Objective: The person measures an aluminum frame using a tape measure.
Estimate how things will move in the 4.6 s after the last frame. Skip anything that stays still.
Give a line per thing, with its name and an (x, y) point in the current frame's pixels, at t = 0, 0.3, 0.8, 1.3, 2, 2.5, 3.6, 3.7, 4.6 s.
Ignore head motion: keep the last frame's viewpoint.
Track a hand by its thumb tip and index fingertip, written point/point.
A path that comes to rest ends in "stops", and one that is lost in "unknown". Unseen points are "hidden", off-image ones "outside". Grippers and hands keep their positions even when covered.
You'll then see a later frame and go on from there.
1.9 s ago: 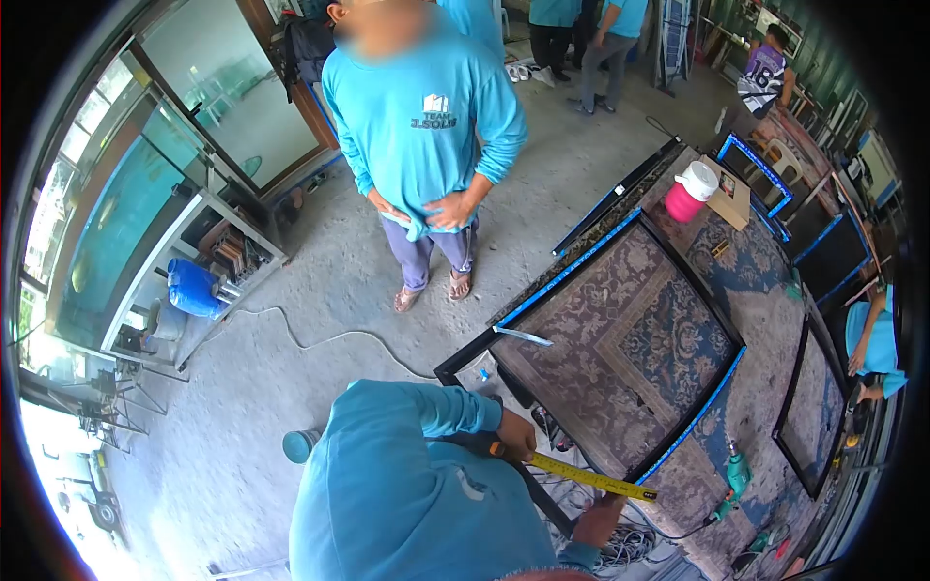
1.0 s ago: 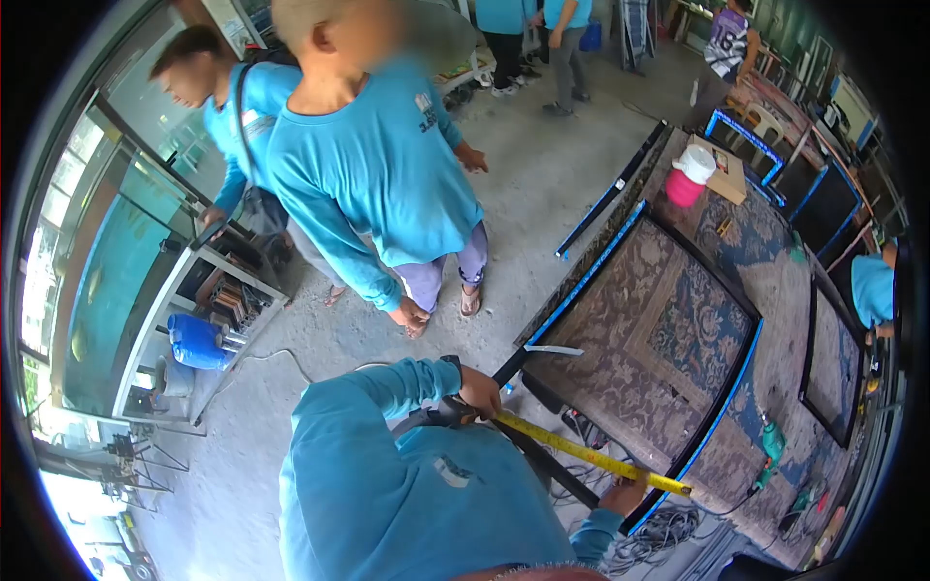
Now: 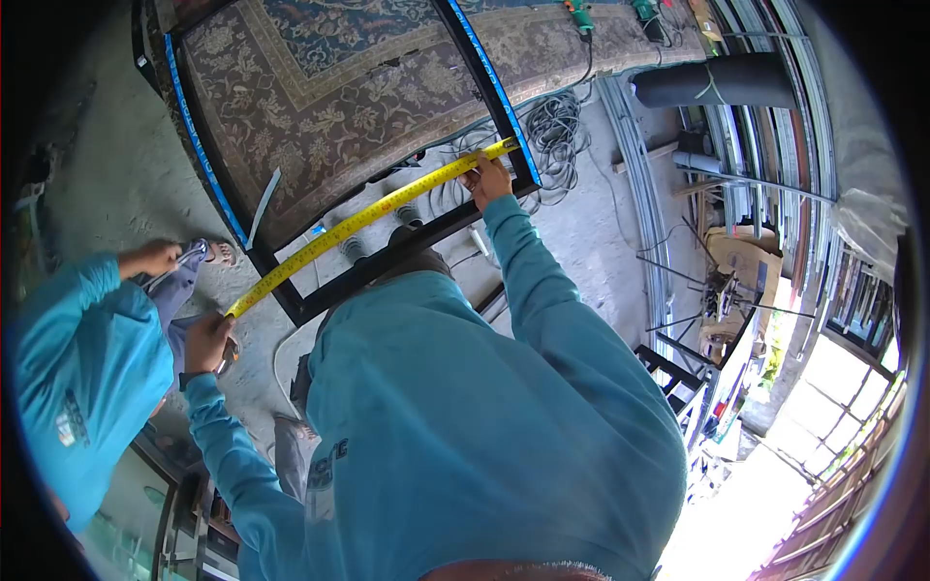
tape measure with yellow blade: (225, 353) (223, 351) (223, 345) (220, 337) (216, 312) (216, 318) (261, 323) (263, 324) (253, 330)
left hand: (230, 322)/(227, 330) (228, 315)/(224, 328) (225, 306)/(220, 319) (229, 313)/(225, 322) (231, 299)/(225, 311) (230, 287)/(223, 305) (260, 293)/(257, 297) stops
right hand: (484, 155)/(477, 153) (487, 153)/(479, 150) (491, 147)/(483, 145) (495, 149)/(486, 144) (497, 138)/(490, 137) (496, 145)/(504, 141) (505, 134)/(497, 130) (505, 134)/(496, 130) (422, 222)/(432, 197)

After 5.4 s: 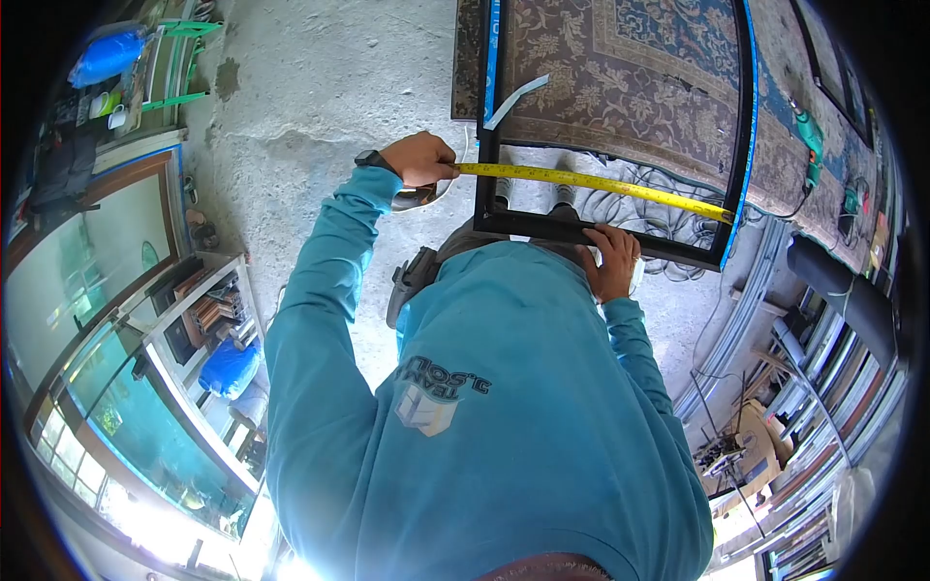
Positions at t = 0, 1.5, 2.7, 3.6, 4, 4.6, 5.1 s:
tape measure with yellow blade: (417, 195) (437, 195) (441, 193) (431, 375) (523, 380) (574, 338) (603, 316)
left hand: (456, 173)/(447, 172) (477, 178)/(474, 171) (482, 176)/(471, 176) (436, 320)/(423, 329) (518, 339)/(507, 346) (564, 307)/(552, 314) (591, 290)/(591, 291)

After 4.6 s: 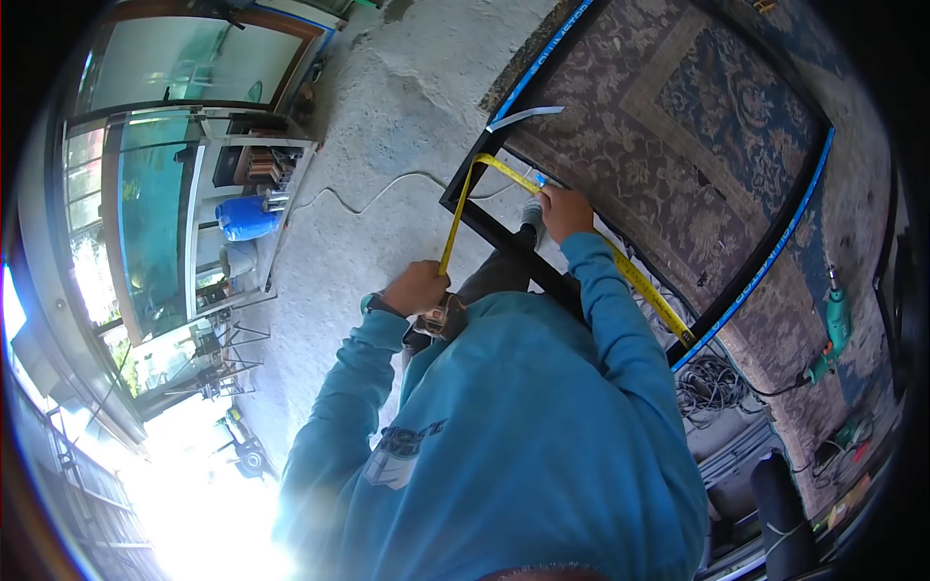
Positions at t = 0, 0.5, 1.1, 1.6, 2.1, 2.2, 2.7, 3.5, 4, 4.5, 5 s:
tape measure with yellow blade: (442, 317) (479, 318) (532, 302) (552, 290) (556, 291) (556, 291) (553, 292) (554, 290) (553, 288) (545, 296) (524, 300)
left hand: (446, 279)/(439, 284) (478, 283)/(482, 289) (518, 273)/(526, 271) (536, 263)/(544, 260) (537, 264)/(545, 262) (537, 264)/(545, 262) (535, 264)/(545, 263) (537, 261)/(546, 259) (535, 262)/(544, 262) (529, 268)/(534, 268) (514, 266)/(524, 266)
right hand: (543, 194)/(548, 195) (539, 193)/(546, 195) (540, 195)/(545, 193) (543, 196)/(547, 190) (542, 193)/(545, 190) (541, 193)/(545, 190) (542, 192)/(548, 194) (541, 193)/(544, 188) (540, 191)/(546, 193) (582, 226)/(581, 214) (685, 330)/(677, 315)

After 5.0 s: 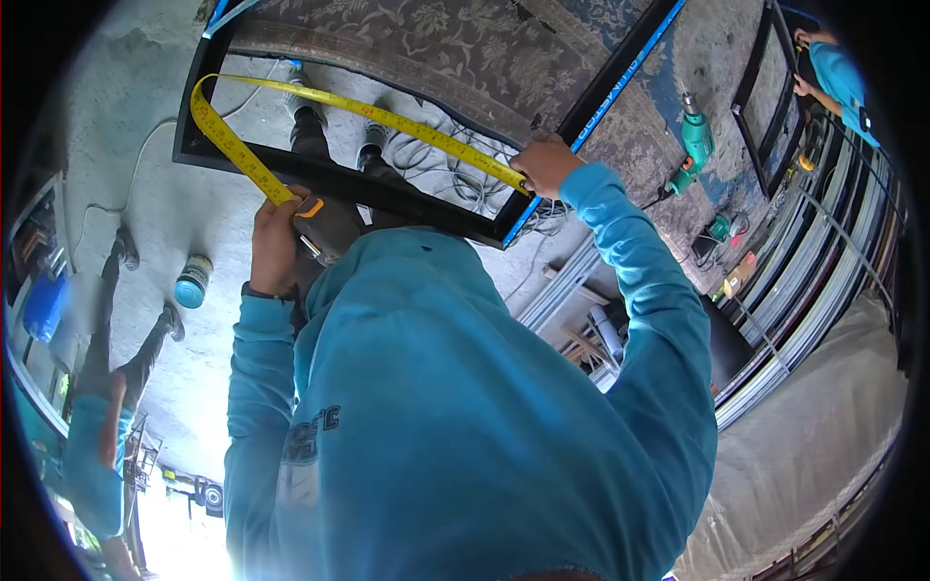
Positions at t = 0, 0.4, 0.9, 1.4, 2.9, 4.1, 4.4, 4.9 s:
tape measure with yellow blade: (327, 229) (326, 230) (335, 218) (286, 280) (107, 216) (107, 208) (109, 213) (110, 218)
left hand: (296, 200)/(308, 192) (293, 201)/(308, 194) (292, 200)/(304, 191) (257, 249)/(260, 248) (110, 172)/(102, 178) (105, 164)/(99, 171) (106, 168)/(102, 171) (99, 181)/(99, 180)
right hand: (530, 182)/(513, 167) (530, 184)/(518, 168) (531, 186)/(524, 173) (536, 179)/(527, 165) (550, 166)/(542, 153) stops

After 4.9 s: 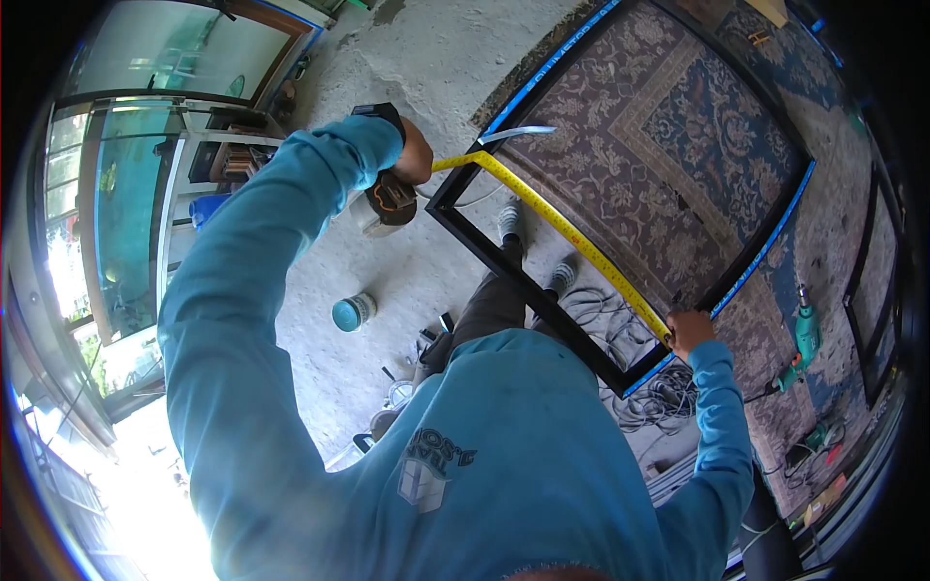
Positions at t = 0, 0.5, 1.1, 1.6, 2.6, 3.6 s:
tape measure with yellow blade: (388, 202) (387, 201) (387, 202) (395, 196) (408, 191) (429, 192)
left hand: (412, 176)/(402, 175) (414, 177)/(402, 175) (413, 175)/(401, 176) (414, 174)/(402, 175) (420, 169)/(412, 165) (441, 171)/(432, 161)
right hand: (674, 339)/(675, 327) (668, 360)/(675, 317) (672, 338)/(675, 333) stops

